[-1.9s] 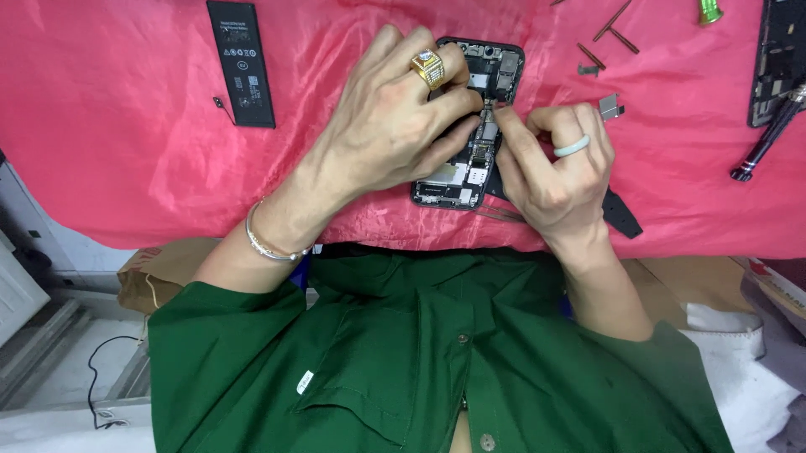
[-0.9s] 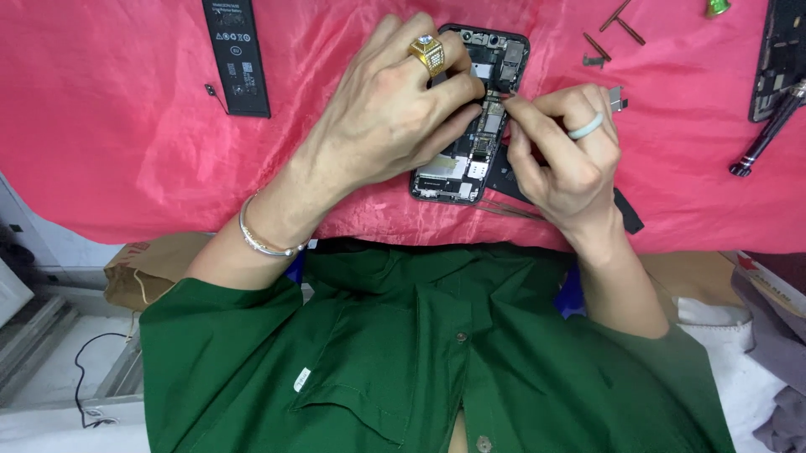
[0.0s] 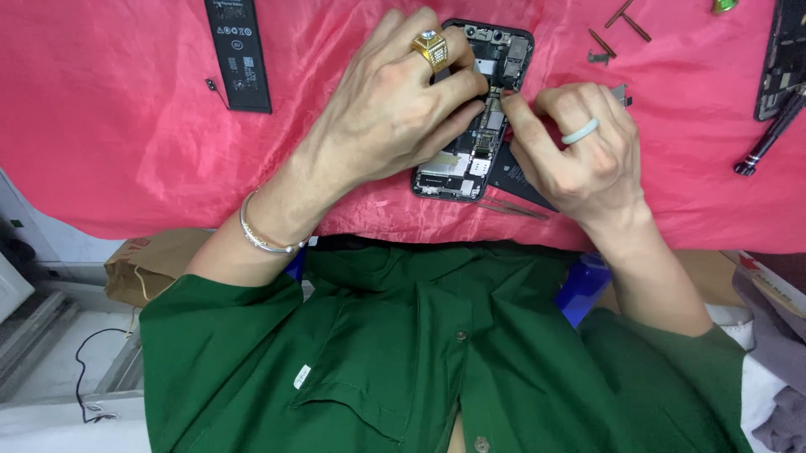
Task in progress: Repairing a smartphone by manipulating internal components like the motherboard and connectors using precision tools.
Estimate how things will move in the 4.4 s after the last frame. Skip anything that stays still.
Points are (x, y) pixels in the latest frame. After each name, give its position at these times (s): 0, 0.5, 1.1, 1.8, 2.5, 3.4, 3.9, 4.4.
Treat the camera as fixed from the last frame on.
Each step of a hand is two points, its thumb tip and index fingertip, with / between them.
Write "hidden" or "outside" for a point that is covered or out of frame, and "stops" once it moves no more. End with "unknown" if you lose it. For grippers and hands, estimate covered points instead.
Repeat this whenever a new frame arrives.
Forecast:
left hand: (487, 96)/(472, 81) (486, 94)/(477, 68) (494, 24)/(481, 16) (489, 30)/(477, 18) stops
right hand: (528, 106)/(514, 95) (526, 114)/(514, 97) (529, 113)/(514, 94) (528, 112)/(511, 89) (531, 111)/(514, 93) (526, 115)/(513, 93) (514, 118)/(507, 96) (511, 116)/(506, 96)

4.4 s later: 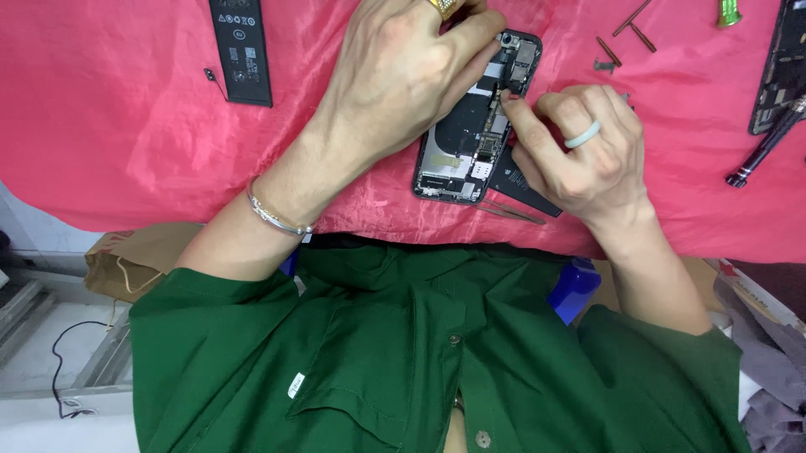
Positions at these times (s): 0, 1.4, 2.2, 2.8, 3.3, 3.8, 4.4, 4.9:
left hand: (499, 35)/(487, 22) (499, 43)/(488, 30) (497, 44)/(482, 31) (497, 41)/(486, 29) (498, 117)/(496, 100) (509, 116)/(503, 104) (503, 115)/(509, 98) (497, 110)/(504, 89)
right hand: (519, 120)/(514, 99) (539, 124)/(518, 106) (517, 116)/(510, 99) (526, 115)/(516, 102) (547, 132)/(537, 116) (549, 131)/(537, 116) (556, 128)/(543, 112) (536, 132)/(513, 107)

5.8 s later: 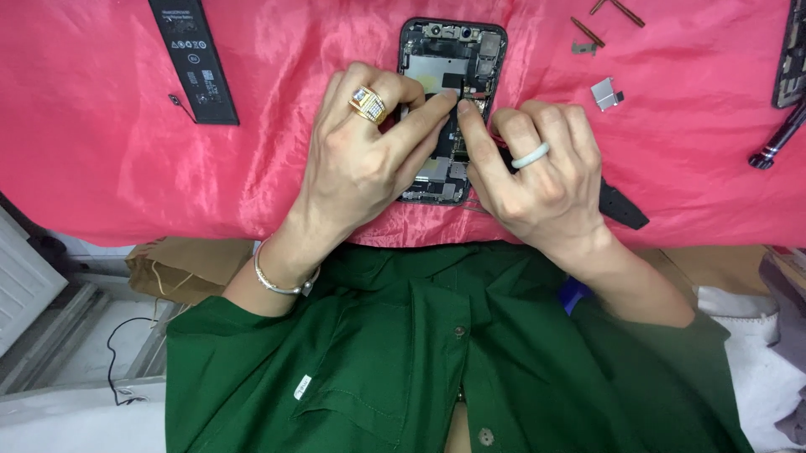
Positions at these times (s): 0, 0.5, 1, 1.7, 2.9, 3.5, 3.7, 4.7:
left hand: (441, 109)/(449, 91) (453, 112)/(458, 95) (463, 112)/(470, 98) (470, 119)/(477, 99) (467, 123)/(480, 107) (462, 117)/(486, 103) (462, 116)/(484, 105) (459, 133)/(480, 110)
right hand: (495, 133)/(466, 105) (499, 144)/(474, 109) (512, 141)/(494, 110) (517, 144)/(495, 111) (517, 149)/(496, 118) stops

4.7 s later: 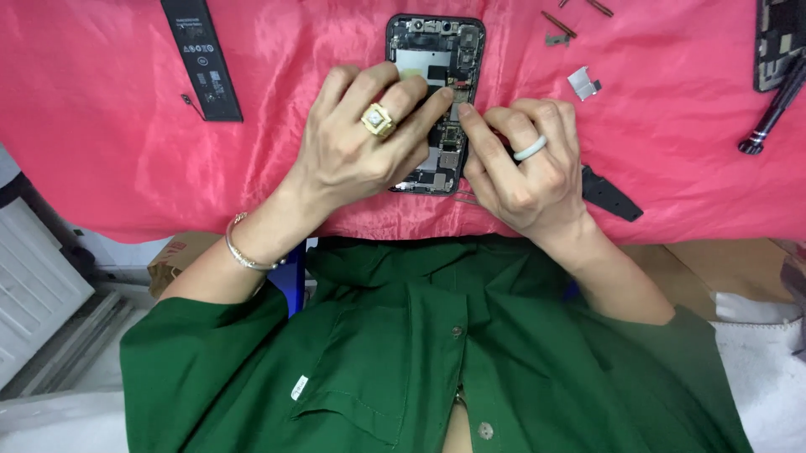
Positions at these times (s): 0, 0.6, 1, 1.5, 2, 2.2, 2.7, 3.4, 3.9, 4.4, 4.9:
left hand: (429, 116)/(445, 91) (424, 100)/(422, 90) (421, 98)/(422, 88) (419, 110)/(427, 84) (429, 89)/(430, 78) (434, 86)/(426, 76) (435, 96)/(428, 81) (436, 94)/(428, 78) (439, 94)/(449, 72) (461, 90)/(450, 76) (445, 89)/(449, 78)
right hand: (484, 132)/(466, 105) (465, 111)/(448, 95) (475, 115)/(449, 91) (472, 125)/(447, 98) (470, 126)/(448, 99) (467, 125)/(445, 98) (469, 127)/(452, 98) (479, 117)/(464, 97) (495, 105)/(478, 77) (494, 99)/(477, 81) (488, 107)/(468, 85)

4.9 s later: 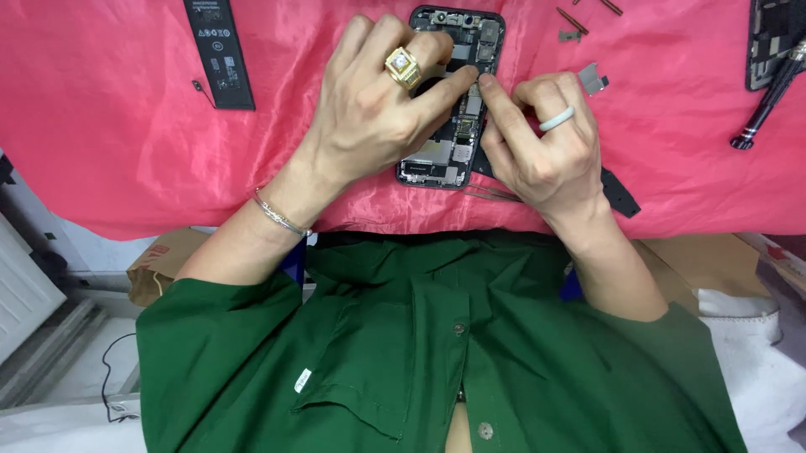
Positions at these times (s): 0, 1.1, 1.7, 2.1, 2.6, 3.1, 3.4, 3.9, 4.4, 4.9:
small copper flex cable connector: (480, 76) (465, 81) (477, 81) (482, 79) (485, 79) (482, 79) (475, 82) (466, 81) stops
left hand: (468, 75)/(472, 65) (430, 69)/(440, 71) (459, 78)/(467, 74) (468, 86)/(483, 76) (468, 79)/(485, 73) (468, 90)/(481, 74) (461, 105)/(475, 74) (452, 116)/(450, 75) (442, 99)/(444, 74) (430, 97)/(443, 79)
right hand: (504, 96)/(486, 74) (493, 104)/(473, 80) (509, 100)/(495, 77) (531, 103)/(506, 75) (525, 107)/(507, 85) (522, 99)/(503, 85) (514, 102)/(489, 78) (497, 107)/(476, 82) (489, 113)/(468, 85) (481, 117)/(468, 87)

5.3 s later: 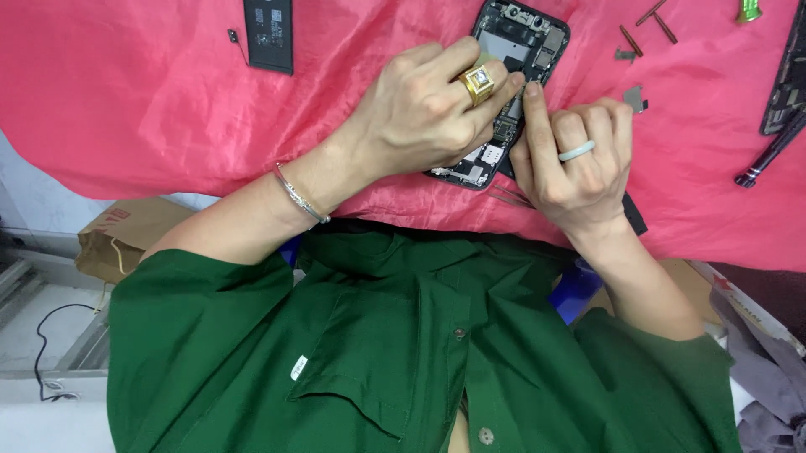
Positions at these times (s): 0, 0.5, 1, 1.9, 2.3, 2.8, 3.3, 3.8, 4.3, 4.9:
left hand: (502, 93)/(516, 76) (509, 97)/(523, 73) (513, 94)/(522, 74) (515, 90)/(522, 74) (516, 91)/(523, 74) (523, 96)/(528, 75) (530, 96)/(563, 81) (541, 104)/(570, 83) (544, 103)/(573, 86) (553, 102)/(573, 86)
right hand: (537, 123)/(533, 87) (553, 120)/(540, 86) (554, 120)/(541, 89) (548, 119)/(537, 89) (549, 124)/(538, 90) (557, 126)/(551, 97) (591, 123)/(583, 115) (597, 120)/(590, 113) (602, 120)/(593, 112) (601, 122)/(590, 121)

